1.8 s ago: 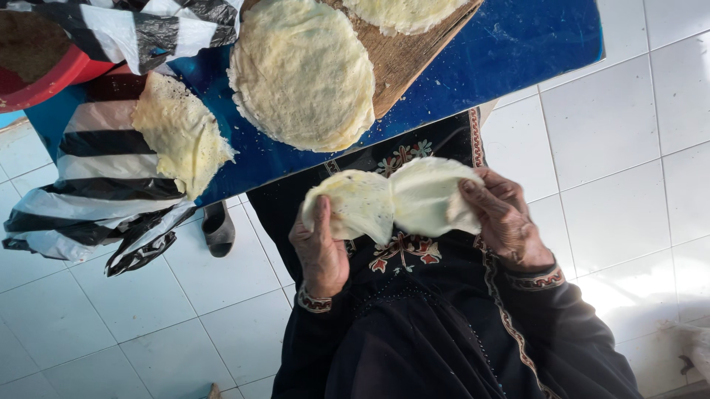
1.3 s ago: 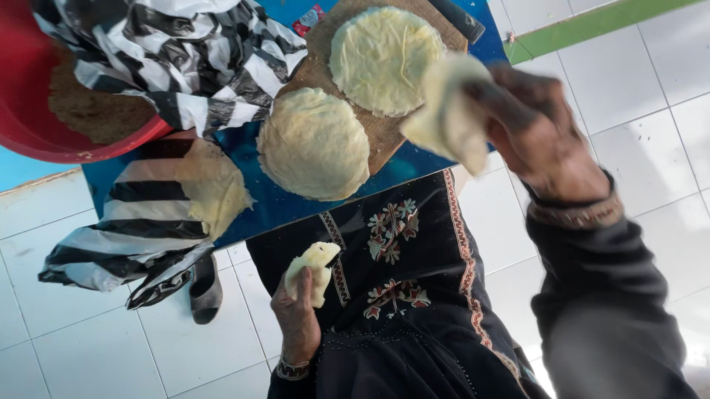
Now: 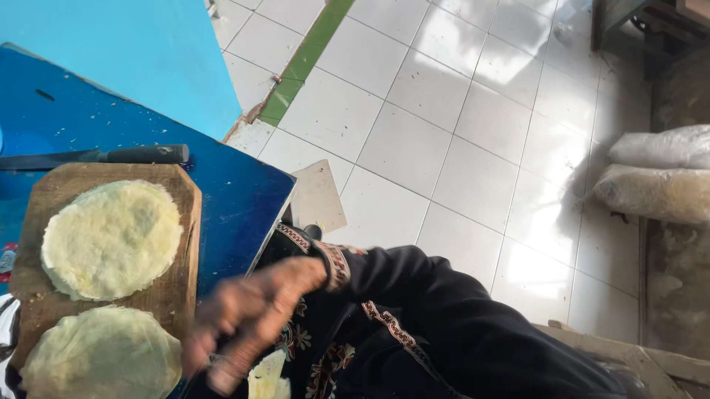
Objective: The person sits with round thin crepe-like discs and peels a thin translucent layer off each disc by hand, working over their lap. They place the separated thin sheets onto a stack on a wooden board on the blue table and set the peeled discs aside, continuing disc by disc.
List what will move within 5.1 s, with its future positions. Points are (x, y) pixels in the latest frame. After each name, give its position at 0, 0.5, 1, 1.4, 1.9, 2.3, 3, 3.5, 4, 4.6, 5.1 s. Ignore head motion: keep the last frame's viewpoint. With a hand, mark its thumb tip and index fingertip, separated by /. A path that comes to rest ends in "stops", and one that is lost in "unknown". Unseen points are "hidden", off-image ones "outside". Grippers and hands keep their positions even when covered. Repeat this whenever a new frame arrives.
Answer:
thin pale crepe sheet: hidden (243, 346) (182, 287) (104, 241) (108, 236) (118, 242) stops
small bunch of round crepes: (102, 360) (102, 360) (102, 360) (102, 360) (102, 360) (102, 360) (102, 360) (102, 360) (106, 368) (9, 328) (11, 255)
right hand: (268, 341)/(197, 365) (270, 309)/(277, 315) (204, 255)/(191, 252) (125, 191)/(127, 195) (124, 189)/(111, 181) (143, 205)/(111, 198) (180, 360)/(153, 364) (195, 346)/(141, 372) (119, 331)/(97, 331) (38, 302)/(32, 308) (69, 213)/(28, 217)

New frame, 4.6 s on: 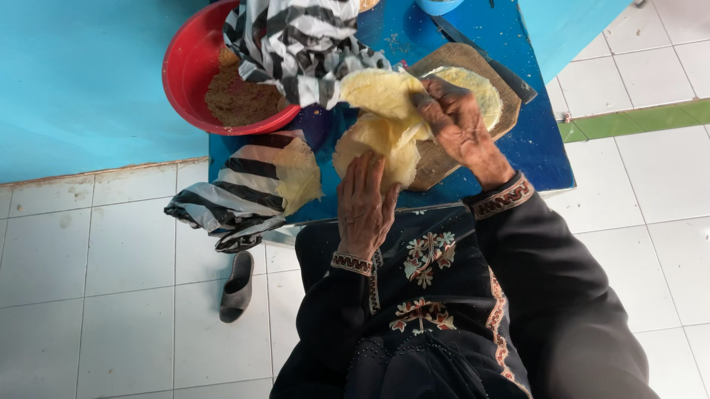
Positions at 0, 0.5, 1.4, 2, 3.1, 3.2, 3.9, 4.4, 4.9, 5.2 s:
small bunch of round crepes: (385, 100) (438, 68) (440, 245) (439, 267) (391, 283) (370, 268) (388, 185) stops
thin pale crepe sheet: hidden hidden hidden hidden (505, 274) (533, 278) (479, 282) (485, 280) (486, 273) (463, 272)
thin pale crepe sheet: hidden hidden hidden hidden (505, 274) (533, 278) (477, 281) (482, 280) (486, 273) (461, 271)
left hand: (398, 185)/(380, 157) (402, 190)/(376, 157) (444, 273)/(447, 253) (454, 279)/(445, 258) (377, 282)/(373, 258) (359, 269)/(356, 248) (483, 287)/(486, 259) (461, 279)/(461, 272) (451, 263)/(460, 259) (448, 272)/(455, 257)
right hand: (415, 100)/(405, 101) (493, 71)/(475, 57) (479, 260)/(485, 244) (469, 282)/(459, 268) (545, 271)/(540, 263) (556, 267)/(551, 258) (494, 304)/(490, 283) (489, 301)/(486, 276) (493, 296)/(500, 289) (489, 314)/(496, 309)

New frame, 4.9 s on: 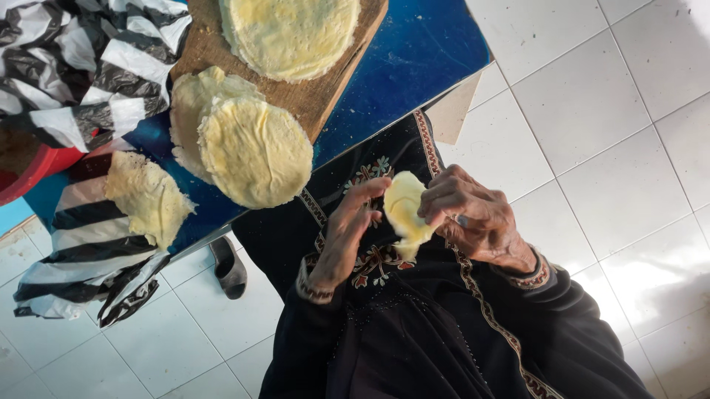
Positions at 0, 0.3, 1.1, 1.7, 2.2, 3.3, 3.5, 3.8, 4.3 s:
thin pale crepe sheet: (408, 211) (395, 204) (379, 225) (369, 202) (379, 202) (386, 204) (384, 213) (378, 211) (377, 221)
thin pale crepe sheet: (408, 211) (393, 204) (376, 225) (366, 202) (376, 203) (383, 204) (378, 218) (374, 213) (372, 223)
left hand: (372, 208)/(387, 192) (381, 208)/(387, 184) (382, 247)/(371, 227) (375, 221)/(379, 209) (388, 227)/(384, 215) (382, 228)/(373, 224) (385, 230)/(368, 222) (374, 227)/(360, 218) (374, 229)/(356, 216)
right hand: (423, 233)/(427, 224) (430, 244)/(435, 237) (397, 234)/(397, 218) (391, 221)/(388, 211) (397, 218)/(393, 212) (395, 218)/(389, 213) (390, 229)/(386, 221) (392, 224)/(388, 215) (389, 225)/(381, 214)

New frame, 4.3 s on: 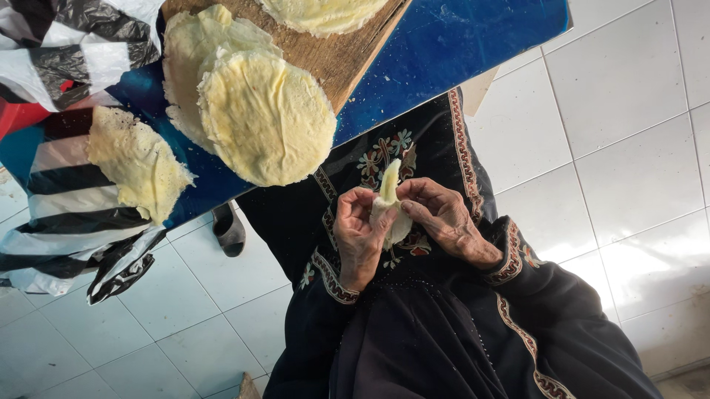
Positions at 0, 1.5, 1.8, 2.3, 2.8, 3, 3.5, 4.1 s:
thin pale crepe sheet: (394, 199) (392, 206) (391, 192) (387, 187) (421, 184) (498, 146) outside outside
thin pale crepe sheet: (387, 202) (384, 206) (379, 197) (361, 199) (329, 210) (275, 230) (273, 243) (295, 227)
left hand: (390, 209)/(371, 192) (380, 206)/(379, 196) (362, 199)/(367, 193) (347, 200)/(348, 188) (298, 221)/(297, 204) (263, 230)/(256, 212) (268, 235)/(260, 221) (288, 228)/(287, 213)
right hand: (407, 205)/(397, 192) (401, 210)/(394, 192) (414, 188)/(400, 182) (419, 190)/(408, 187) (471, 173)/(459, 167) (533, 123)/(517, 112) outside outside

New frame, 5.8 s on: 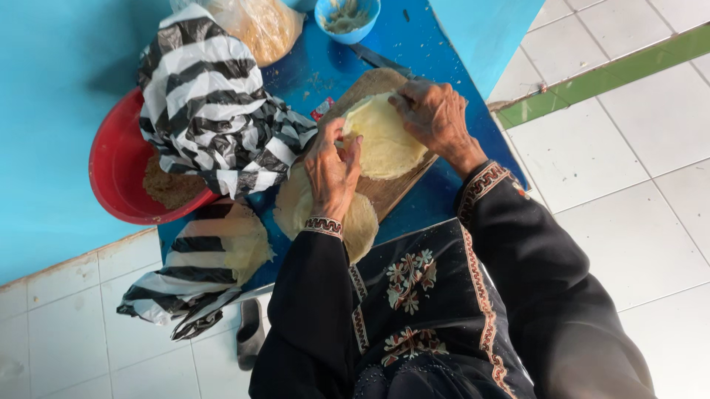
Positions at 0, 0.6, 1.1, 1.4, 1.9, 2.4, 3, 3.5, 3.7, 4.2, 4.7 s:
small bunch of round crepes: (346, 225) (346, 225) (346, 225) (337, 223) (334, 243) (350, 256) (375, 282) (379, 293) (380, 289) (389, 297) (392, 316)
thin pale crepe sheet: (385, 135) (376, 137) (373, 141) (373, 150) stops
left hand: (360, 139)/(344, 123) (362, 144)/(353, 135) (310, 211)/(293, 199) (331, 235)/(299, 220) (338, 241)/(318, 227) (344, 290)/(335, 276) (367, 310)/(385, 294) (371, 334)/(345, 315) (364, 334)/(344, 309) (366, 327)/(358, 285) (375, 315)/(377, 303)
right hand: (395, 101)/(402, 99) (376, 125)/(364, 106) (382, 118)/(376, 93) (350, 199)/(330, 176) (343, 233)/(334, 226) (375, 275)/(375, 268) (387, 319)/(391, 274) (422, 289)/(408, 274) (429, 281)/(415, 267) (415, 306)/(405, 290) (424, 321)/(417, 296)

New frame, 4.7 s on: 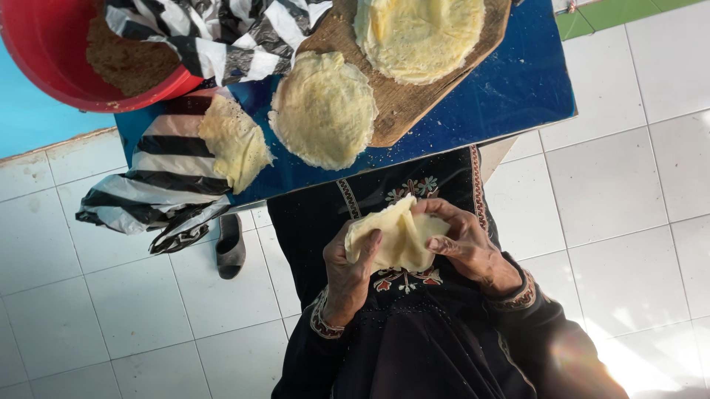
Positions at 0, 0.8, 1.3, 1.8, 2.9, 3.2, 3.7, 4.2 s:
small bunch of round crepes: (394, 236) (398, 243) (381, 241) (365, 231) (307, 196) (334, 156) (336, 121) (338, 120)
thin pale crepe sheet: hidden (417, 245) (424, 238) (445, 229) (606, 134) (557, 113) (417, 11) outside
left hand: (378, 234)/(380, 222) (403, 248)/(396, 242) (374, 246)/(374, 238) (335, 234)/(336, 223) (276, 205)/(265, 196) (297, 155)/(291, 149) (304, 110)/(295, 108) (307, 110)/(301, 106)
right hand: (429, 243)/(424, 218) (414, 242)/(417, 222) (432, 229)/(420, 221) (465, 215)/(457, 206) (651, 121)/(644, 114) (605, 118)/(589, 107) outside outside

